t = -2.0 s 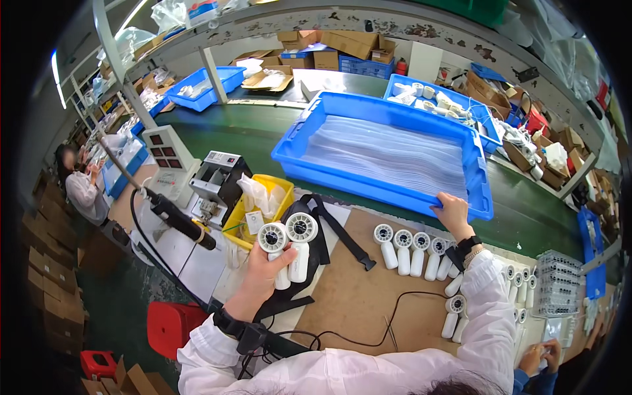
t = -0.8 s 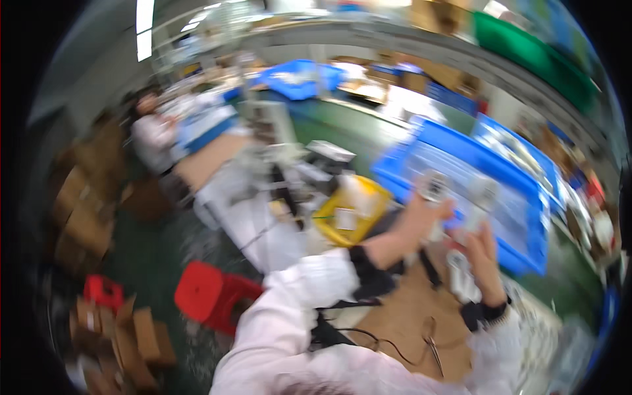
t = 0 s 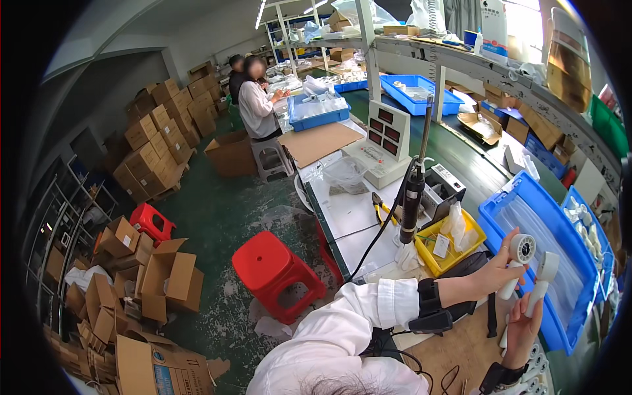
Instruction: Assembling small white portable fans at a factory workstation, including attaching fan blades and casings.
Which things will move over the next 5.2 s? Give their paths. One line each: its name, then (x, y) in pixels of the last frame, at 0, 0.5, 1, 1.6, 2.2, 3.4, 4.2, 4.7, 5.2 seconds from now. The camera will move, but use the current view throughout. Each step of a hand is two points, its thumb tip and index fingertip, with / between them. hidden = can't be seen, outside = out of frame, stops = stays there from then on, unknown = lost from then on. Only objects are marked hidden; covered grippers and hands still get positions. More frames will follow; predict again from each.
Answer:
white handheld fan: (517, 263) (517, 272) (513, 269) (508, 269) (508, 289) (504, 298) (494, 290) stops
white handheld fan: (542, 281) (540, 297) (539, 302) (536, 316) (529, 320) (518, 324) (512, 319) (509, 321) (509, 332)
left hand: (521, 271)/(517, 230) (521, 284)/(525, 253) (519, 281)/(522, 258) (508, 277)/(513, 255) (494, 302)/(516, 264) (493, 310)/(505, 264) (492, 283)/(498, 284) (497, 303)/(498, 285) (489, 294)/(500, 290)
right hand: (544, 298)/(532, 291) (540, 308)/(532, 291) (539, 313)/(531, 296) (537, 325)/(530, 310) (521, 329)/(516, 317) (527, 330)/(517, 301) (500, 332)/(525, 317) (497, 337)/(513, 330) (496, 344)/(522, 331)

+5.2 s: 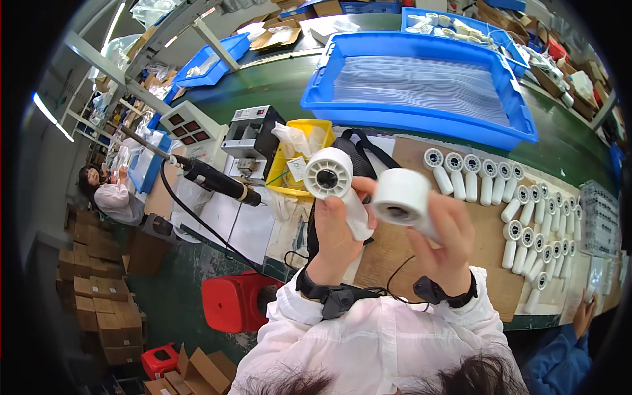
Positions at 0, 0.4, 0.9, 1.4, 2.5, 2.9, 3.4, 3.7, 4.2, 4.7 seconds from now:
white handheld fan: (338, 191) (343, 202) (404, 226) (422, 218) (400, 222) stops
white handheld fan: (410, 204) (442, 187) (462, 209) (453, 241) (415, 243) (423, 259) stops
left hand: (325, 200)/(354, 172) (300, 181)/(367, 186) (418, 229)/(416, 229) (424, 227)/(415, 225) (408, 265)/(404, 249) (411, 269)/(410, 253) (414, 271)/(411, 255) (421, 269)/(421, 246) (422, 278)/(428, 251) (420, 277)/(425, 251)
right hand: (411, 225)/(423, 195) (436, 215)/(457, 181) (467, 227)/(471, 199) (450, 254)/(448, 249) (423, 244)/(426, 228) (426, 270)/(427, 246) (428, 268)/(431, 243) (427, 265)/(430, 243) (425, 267)/(428, 244) (423, 269)/(424, 246)

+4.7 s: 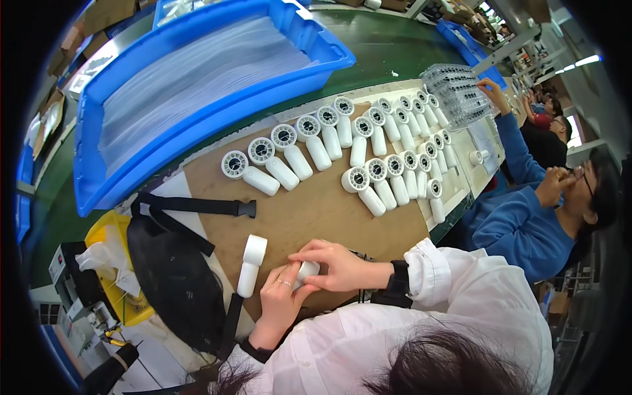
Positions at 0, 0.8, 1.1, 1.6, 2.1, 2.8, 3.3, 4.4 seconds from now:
white handheld fan: (252, 264) (252, 264) (252, 264) (252, 264) (246, 242) (208, 264) (216, 252) (217, 235)
white handheld fan: (305, 273) (290, 278) (320, 259) (336, 220) (346, 204) (303, 215) (285, 229) (230, 205)
left hand: (315, 287)/(298, 262) (306, 291)/(290, 273) (322, 286)/(304, 258) (283, 289)/(256, 265) (260, 264)/(247, 249) (210, 289)/(220, 250) (232, 274)/(224, 231) (216, 294)/(163, 238)
right hand: (311, 280)/(293, 259) (330, 294)/(320, 246) (321, 284)/(305, 245) (336, 231)/(317, 213) (355, 206)/(331, 195) (310, 243)/(305, 161) (290, 251)/(333, 166) (253, 269)/(214, 193)

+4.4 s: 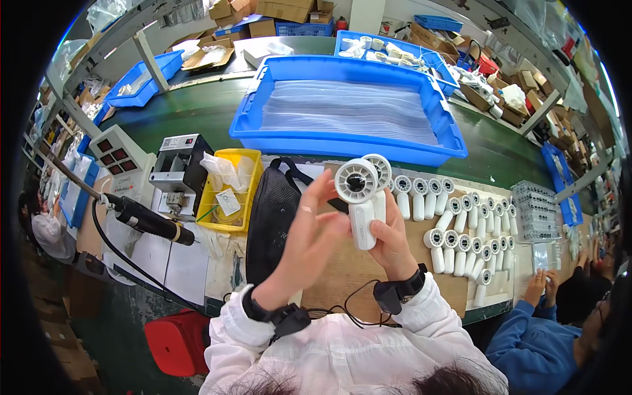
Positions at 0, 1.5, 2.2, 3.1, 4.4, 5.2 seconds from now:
white handheld fan: (358, 197) (300, 242) (302, 246) (326, 222) (291, 79) (285, 87)
white handheld fan: (378, 186) (365, 230) (348, 235) (346, 218) (301, 76) (295, 83)
left hand: (344, 220)/(335, 175) (292, 222)/(301, 213) (299, 227)/(303, 220) (295, 202)/(333, 199) (255, 248)/(265, 239) (255, 247)/(265, 241)
right hand: (373, 221)/(367, 179) (372, 217)/(352, 222) (352, 228)/(340, 225) (324, 252)/(349, 199) (284, 87)/(305, 67) (281, 90)/(299, 75)

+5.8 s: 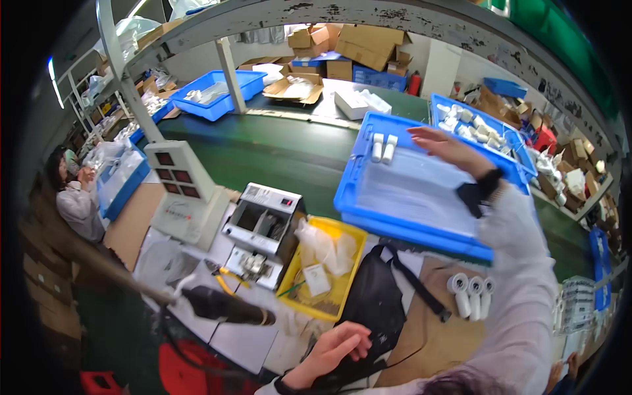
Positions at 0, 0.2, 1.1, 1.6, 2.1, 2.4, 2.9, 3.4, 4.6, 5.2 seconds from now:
pair of white handheld fans: (481, 296) (481, 296) (475, 284) (524, 334) (509, 387) (489, 394) (478, 387) (496, 353) (488, 356) (498, 336)
brown cardboard sheet: (444, 331) (444, 331) (444, 331) (444, 331) (444, 331) (444, 331) (442, 334) (456, 329) (441, 348) (441, 345)
left hand: (357, 340)/(366, 333) (368, 351)/(376, 343) outside/(415, 385) (391, 393)/(406, 377) (389, 394)/(398, 387) (381, 384)/(389, 368) (398, 362)/(395, 355) (420, 345)/(421, 346) (397, 373)/(405, 355) (412, 363)/(417, 342)
right hand: (414, 144)/(407, 137) (548, 276)/(529, 247) (458, 293)/(472, 282) (523, 338)/(515, 327) (506, 391)/(501, 382) outside/(486, 386) (482, 387)/(473, 379) (506, 349)/(492, 345) (499, 348)/(484, 345) (502, 335)/(488, 330)

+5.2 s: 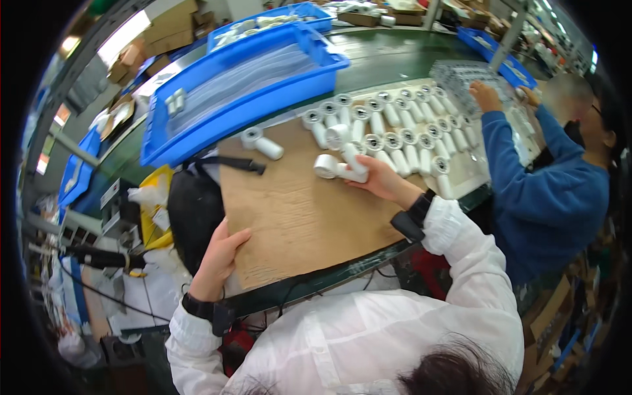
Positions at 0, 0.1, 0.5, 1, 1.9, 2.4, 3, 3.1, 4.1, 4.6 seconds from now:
pair of white handheld fans: (341, 158) (340, 156) (342, 150) (344, 148) (260, 138) (275, 137) (313, 136) (313, 136) (341, 169) (323, 182)
brown cardboard sheet: (311, 205) (307, 203) (300, 207) (280, 217) (268, 233) (255, 232) (250, 253) (245, 253) (174, 268) (153, 327)
left hand: (251, 232)/(250, 212) (252, 233)/(250, 211) (241, 239)/(239, 217) (197, 231)/(202, 210) (197, 256)/(202, 230) (191, 269)/(196, 247) (160, 303)/(163, 273) (155, 306)/(157, 274) (166, 369)/(157, 348) outside
right hand: (358, 156)/(343, 162) (361, 155)/(347, 159) (361, 146)/(349, 150) (361, 143)/(351, 150) (257, 145)/(252, 145) (268, 138)/(272, 134) (321, 134)/(309, 130) (323, 135)/(311, 130) (344, 186)/(340, 169) (338, 189)/(330, 173)

